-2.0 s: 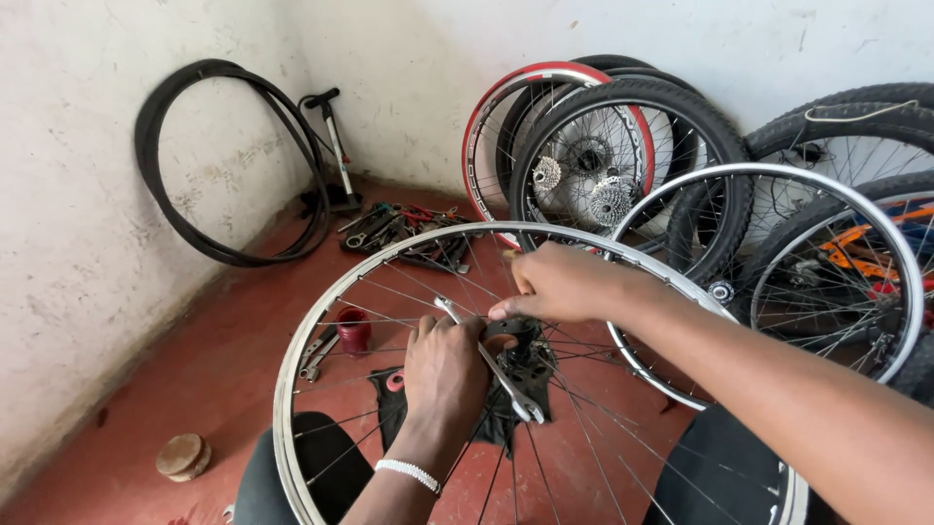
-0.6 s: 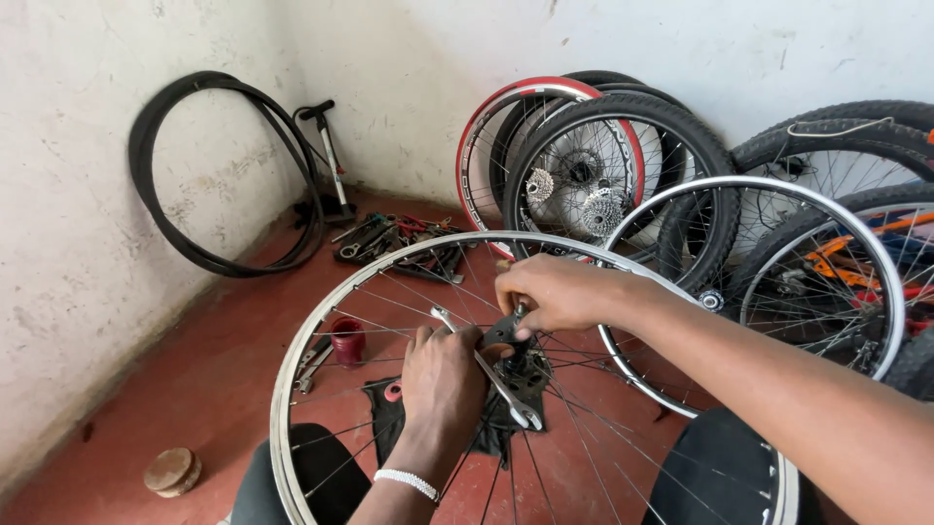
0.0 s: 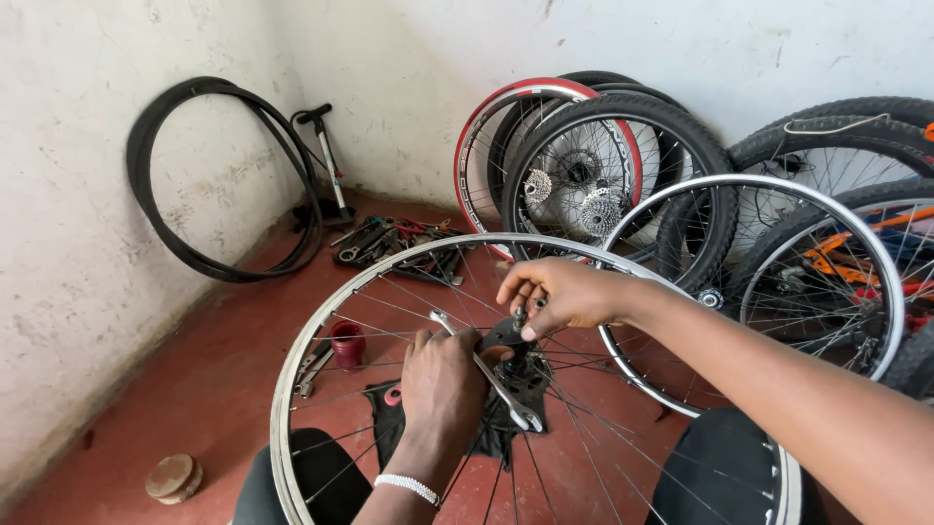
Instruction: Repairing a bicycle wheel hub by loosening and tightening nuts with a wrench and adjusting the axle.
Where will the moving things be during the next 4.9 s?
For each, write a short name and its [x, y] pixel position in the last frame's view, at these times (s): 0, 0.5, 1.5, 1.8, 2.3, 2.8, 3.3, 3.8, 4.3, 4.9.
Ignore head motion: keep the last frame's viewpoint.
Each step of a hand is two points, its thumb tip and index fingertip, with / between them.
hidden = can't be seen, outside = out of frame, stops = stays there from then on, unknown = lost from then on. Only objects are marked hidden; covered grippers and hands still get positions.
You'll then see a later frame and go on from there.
right hand: [530, 335]/[504, 307] [510, 303]/[539, 326] [506, 326]/[529, 315] [514, 323]/[522, 317] [514, 319]/[524, 317] [508, 324]/[525, 321] [521, 322]/[515, 318] [507, 329]/[517, 316] [501, 328]/[521, 312] [491, 324]/[538, 316]

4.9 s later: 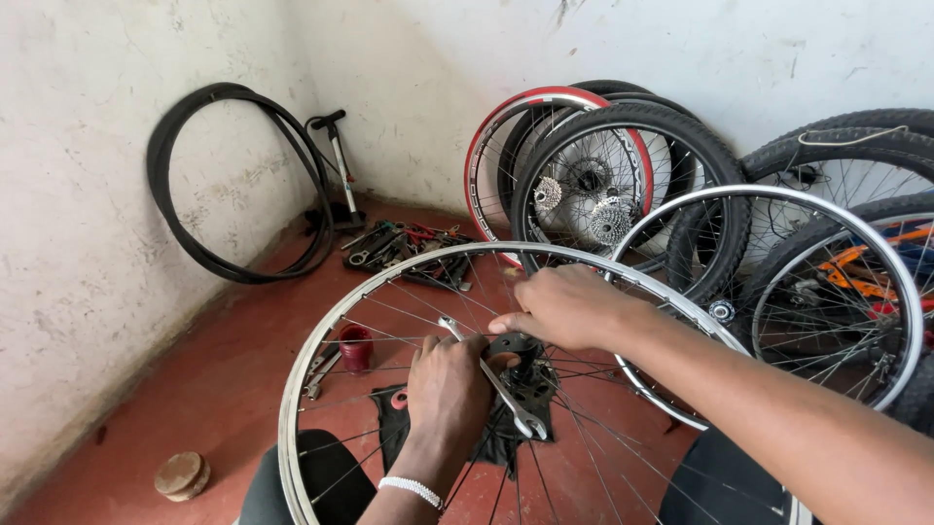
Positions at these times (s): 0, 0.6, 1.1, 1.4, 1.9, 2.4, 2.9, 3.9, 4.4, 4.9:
left hand: [514, 359]/[482, 366] [518, 359]/[483, 369] [518, 359]/[483, 374] [518, 359]/[480, 371] [516, 361]/[479, 371] [512, 359]/[486, 358] [515, 356]/[489, 353] stops
right hand: [499, 330]/[546, 323] [532, 330]/[530, 325] [534, 335]/[524, 327] [520, 327]/[543, 323] [515, 331]/[517, 325] [523, 324]/[521, 306] [512, 322]/[515, 317] [519, 325]/[513, 308] [517, 322]/[514, 309] [508, 313]/[507, 305]

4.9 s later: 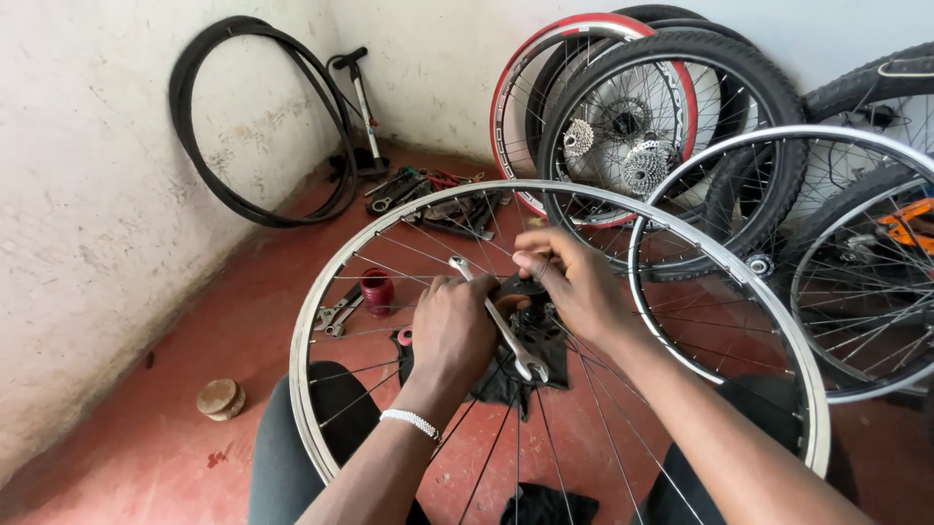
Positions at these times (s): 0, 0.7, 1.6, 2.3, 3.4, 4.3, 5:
right hand: [518, 254]/[517, 246] [535, 256]/[525, 247] [538, 249]/[532, 242] [542, 243]/[521, 239] [551, 232]/[522, 250] [528, 255]/[519, 259] [538, 246]/[522, 250]

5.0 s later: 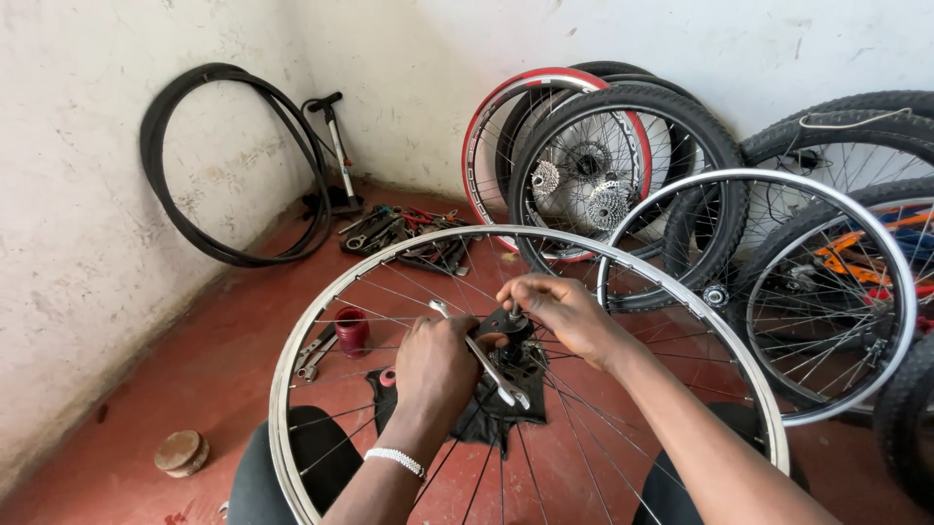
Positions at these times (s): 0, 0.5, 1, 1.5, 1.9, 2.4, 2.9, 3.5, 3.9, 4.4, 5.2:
right hand: [514, 287]/[499, 290] [515, 295]/[509, 283] [502, 300]/[496, 289] [525, 282]/[505, 275] [521, 304]/[529, 297] [511, 315]/[531, 331] [513, 314]/[535, 321] [509, 300]/[541, 313] [519, 281]/[530, 295] [519, 295]/[521, 301] [498, 316]/[526, 307]

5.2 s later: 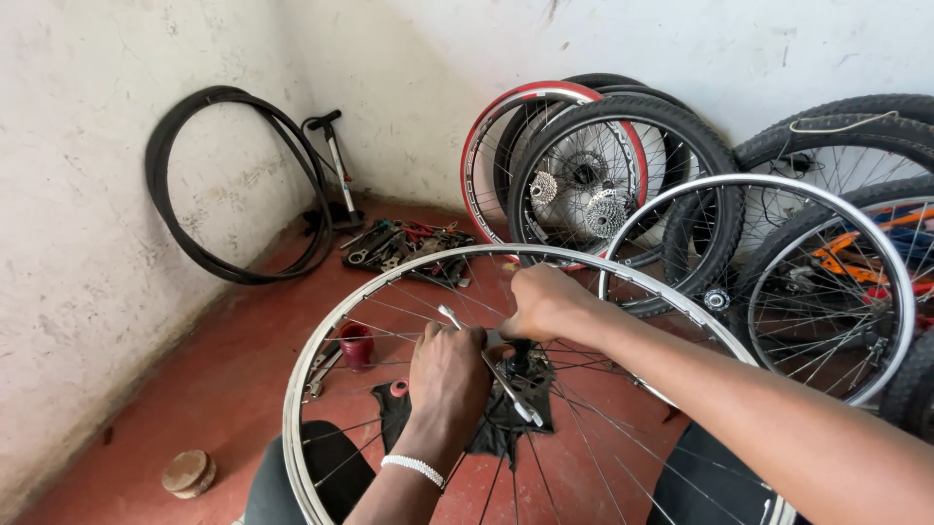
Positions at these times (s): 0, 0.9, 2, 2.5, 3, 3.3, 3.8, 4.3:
right hand: [504, 326]/[531, 317] [513, 322]/[541, 317] [520, 327]/[545, 328] [506, 322]/[541, 327] [529, 327]/[525, 324] [522, 321]/[544, 327] [525, 332]/[539, 326] [520, 322]/[548, 327]

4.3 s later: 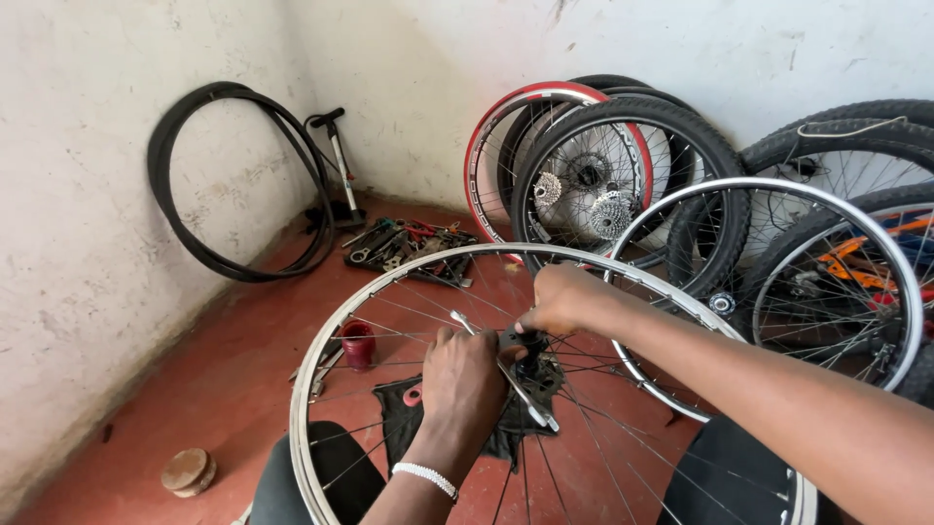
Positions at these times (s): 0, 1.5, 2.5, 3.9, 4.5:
right hand: [524, 321]/[553, 327] [533, 318]/[546, 322] [524, 322]/[545, 325] [519, 343]/[533, 328] [548, 290]/[545, 319]

